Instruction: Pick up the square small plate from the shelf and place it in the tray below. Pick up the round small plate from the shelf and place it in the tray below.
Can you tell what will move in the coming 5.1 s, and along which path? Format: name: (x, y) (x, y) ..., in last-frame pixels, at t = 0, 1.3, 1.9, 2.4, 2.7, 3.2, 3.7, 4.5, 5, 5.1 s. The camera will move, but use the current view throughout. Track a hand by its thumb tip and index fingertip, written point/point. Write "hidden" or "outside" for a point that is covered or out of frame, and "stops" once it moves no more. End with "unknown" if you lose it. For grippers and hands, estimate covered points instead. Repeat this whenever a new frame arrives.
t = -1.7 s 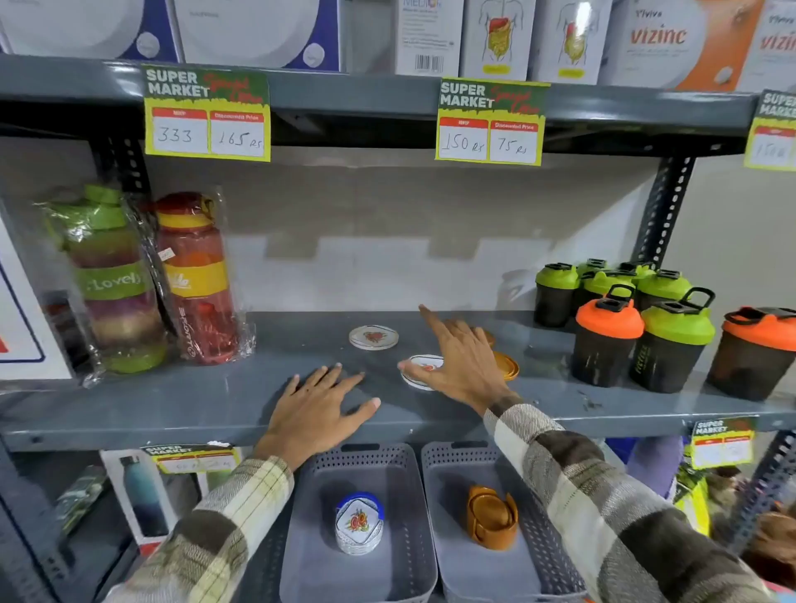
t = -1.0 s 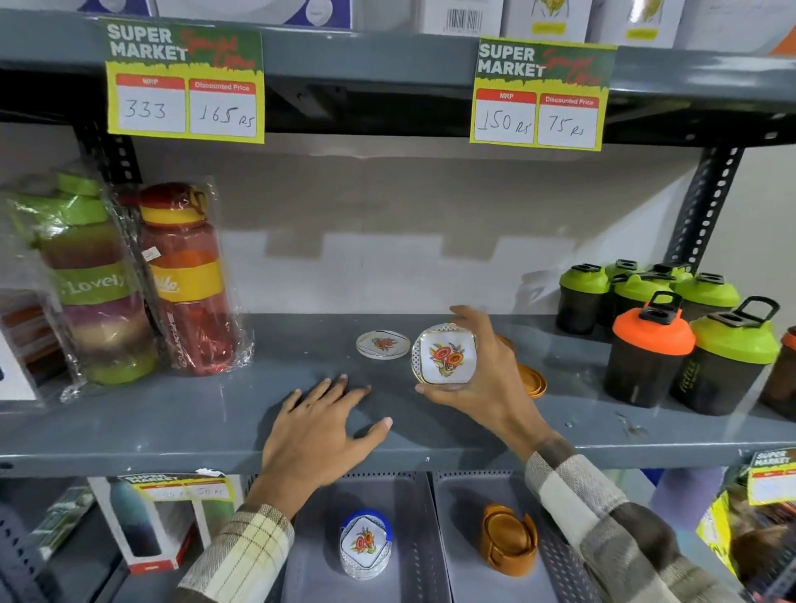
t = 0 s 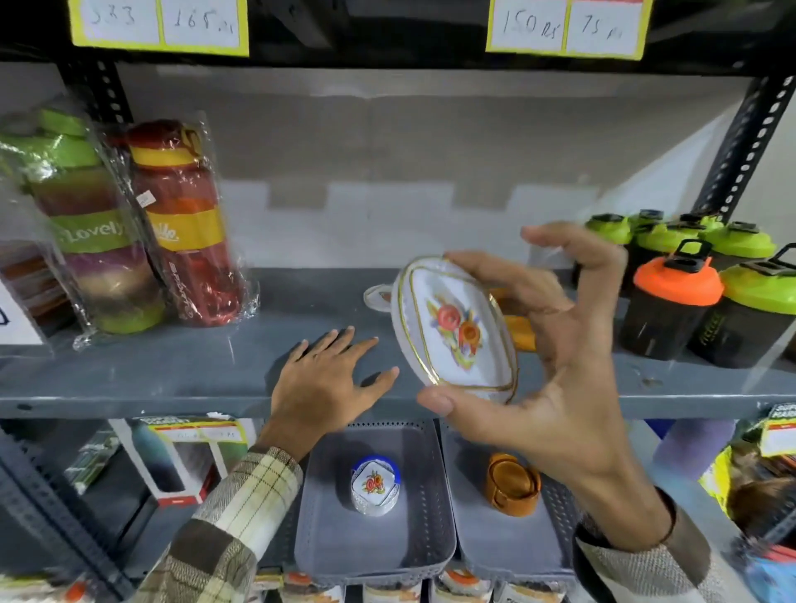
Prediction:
white floral square-pattern plate: (454, 333) (365, 496) (370, 482) stops
round orange small plate: (520, 333) (520, 333) (520, 333) (520, 333) (520, 333) (519, 327) (545, 256) (614, 322) (594, 374) (589, 429)
left hand: (379, 378)/(363, 360) (390, 369)/(369, 336) stops
right hand: (413, 439)/(487, 277) (340, 530)/(368, 450) (348, 501)/(370, 444) (419, 442)/(436, 406) (502, 310)/(562, 253) (492, 336)/(545, 282) (473, 312)/(608, 170) (605, 364)/(636, 256) (565, 435)/(642, 344) (593, 457)/(634, 387)

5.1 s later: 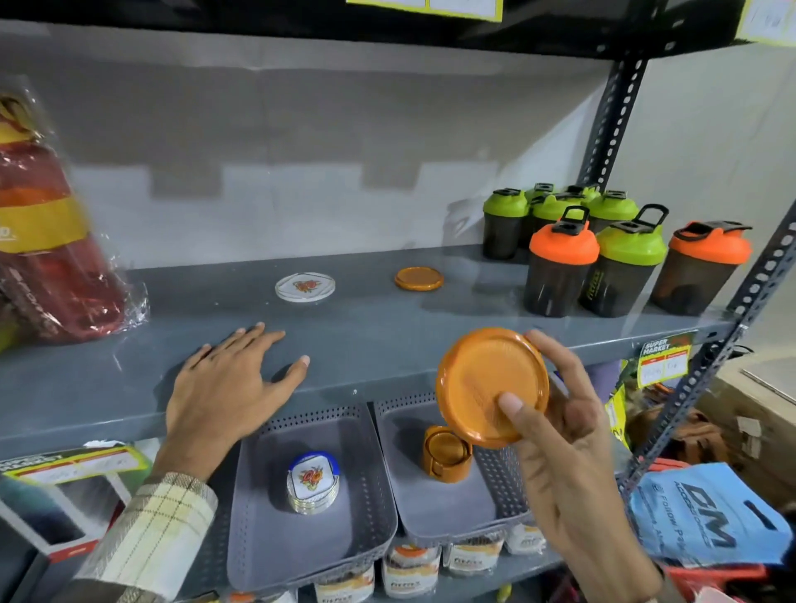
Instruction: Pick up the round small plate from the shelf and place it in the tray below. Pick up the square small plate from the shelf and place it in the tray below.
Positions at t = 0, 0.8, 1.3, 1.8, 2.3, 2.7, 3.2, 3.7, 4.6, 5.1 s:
round orange small plate: (493, 387) (458, 441) (449, 445) stops
white floral square-pattern plate: (305, 287) (305, 287) (305, 287) (305, 287) (305, 287) (305, 287) (305, 287) (302, 285) (280, 239) (289, 232)
right hand: (495, 412)/(527, 342) (471, 441)/(471, 433) (461, 438)/(466, 437) (463, 433)/(462, 431) (460, 437)/(464, 437) (436, 431)/(443, 426) (390, 328)/(414, 288) (270, 302)/(314, 245) (250, 308)/(311, 179) (213, 342)/(386, 153)

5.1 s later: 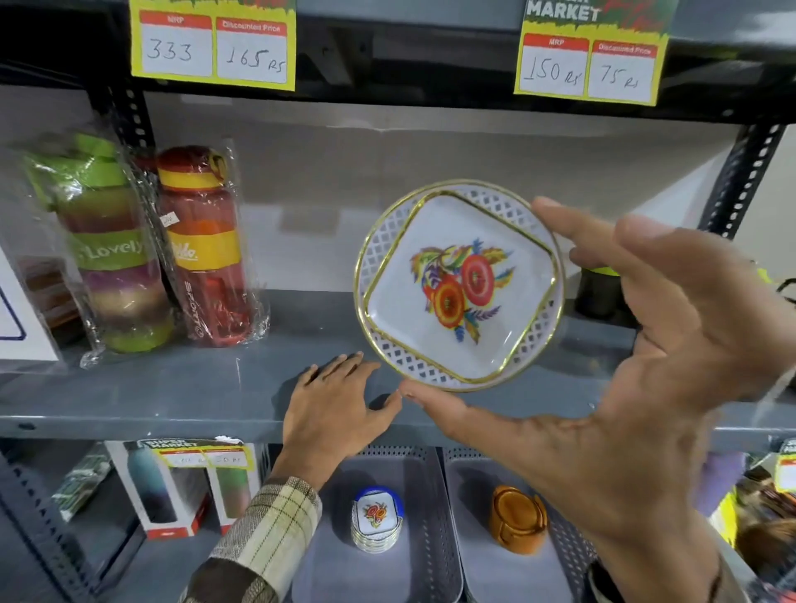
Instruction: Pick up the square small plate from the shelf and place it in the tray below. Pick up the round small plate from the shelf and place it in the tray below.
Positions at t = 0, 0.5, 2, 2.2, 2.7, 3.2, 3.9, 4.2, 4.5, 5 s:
white floral square-pattern plate: (459, 285) (423, 422) (368, 522) (370, 518) (370, 517) (371, 508) stops
left hand: (400, 394)/(379, 372) (371, 406)/(358, 356) (395, 392)/(375, 365) (395, 391)/(375, 363) (396, 391)/(375, 363) (396, 392)/(375, 364) (396, 393)/(376, 360) (396, 395)/(375, 361) (400, 393)/(378, 360) (398, 390)/(380, 355)
right hand: (417, 376)/(572, 230) (420, 495)/(489, 357) (351, 556)/(375, 502) (354, 549)/(377, 498) (356, 549)/(378, 495) (367, 536)/(380, 489) (370, 546)/(384, 496) (466, 407)/(489, 362) (495, 315)/(525, 278) (486, 333)/(527, 302)

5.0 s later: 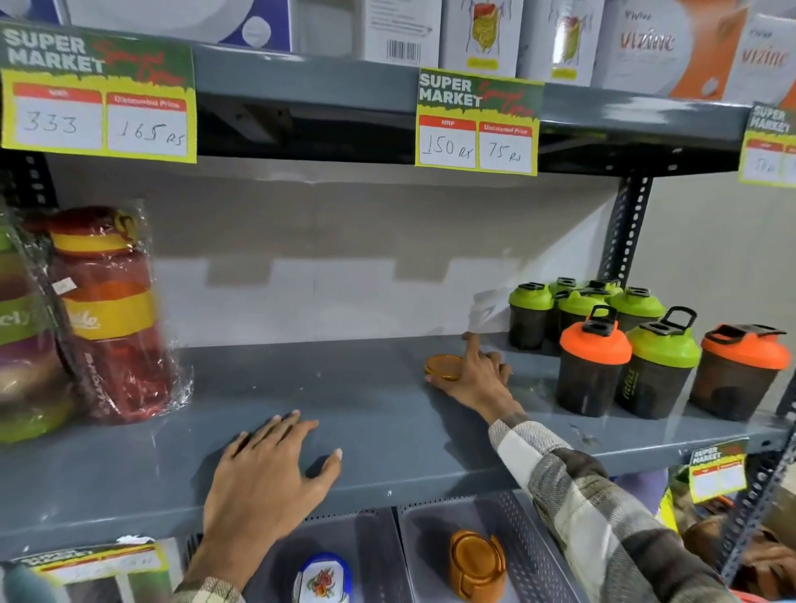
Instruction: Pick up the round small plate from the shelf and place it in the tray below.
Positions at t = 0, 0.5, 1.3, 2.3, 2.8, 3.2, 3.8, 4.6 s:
round orange small plate: (445, 367) (435, 355) (450, 348) (477, 566) (484, 553) (483, 551) (477, 548) (464, 540)
right hand: (426, 375)/(462, 341) (418, 370)/(457, 328) (420, 421)/(557, 318) outside/(502, 543) (470, 584)/(501, 543) (470, 581)/(498, 544) (467, 579)/(493, 543) outside/(332, 532)

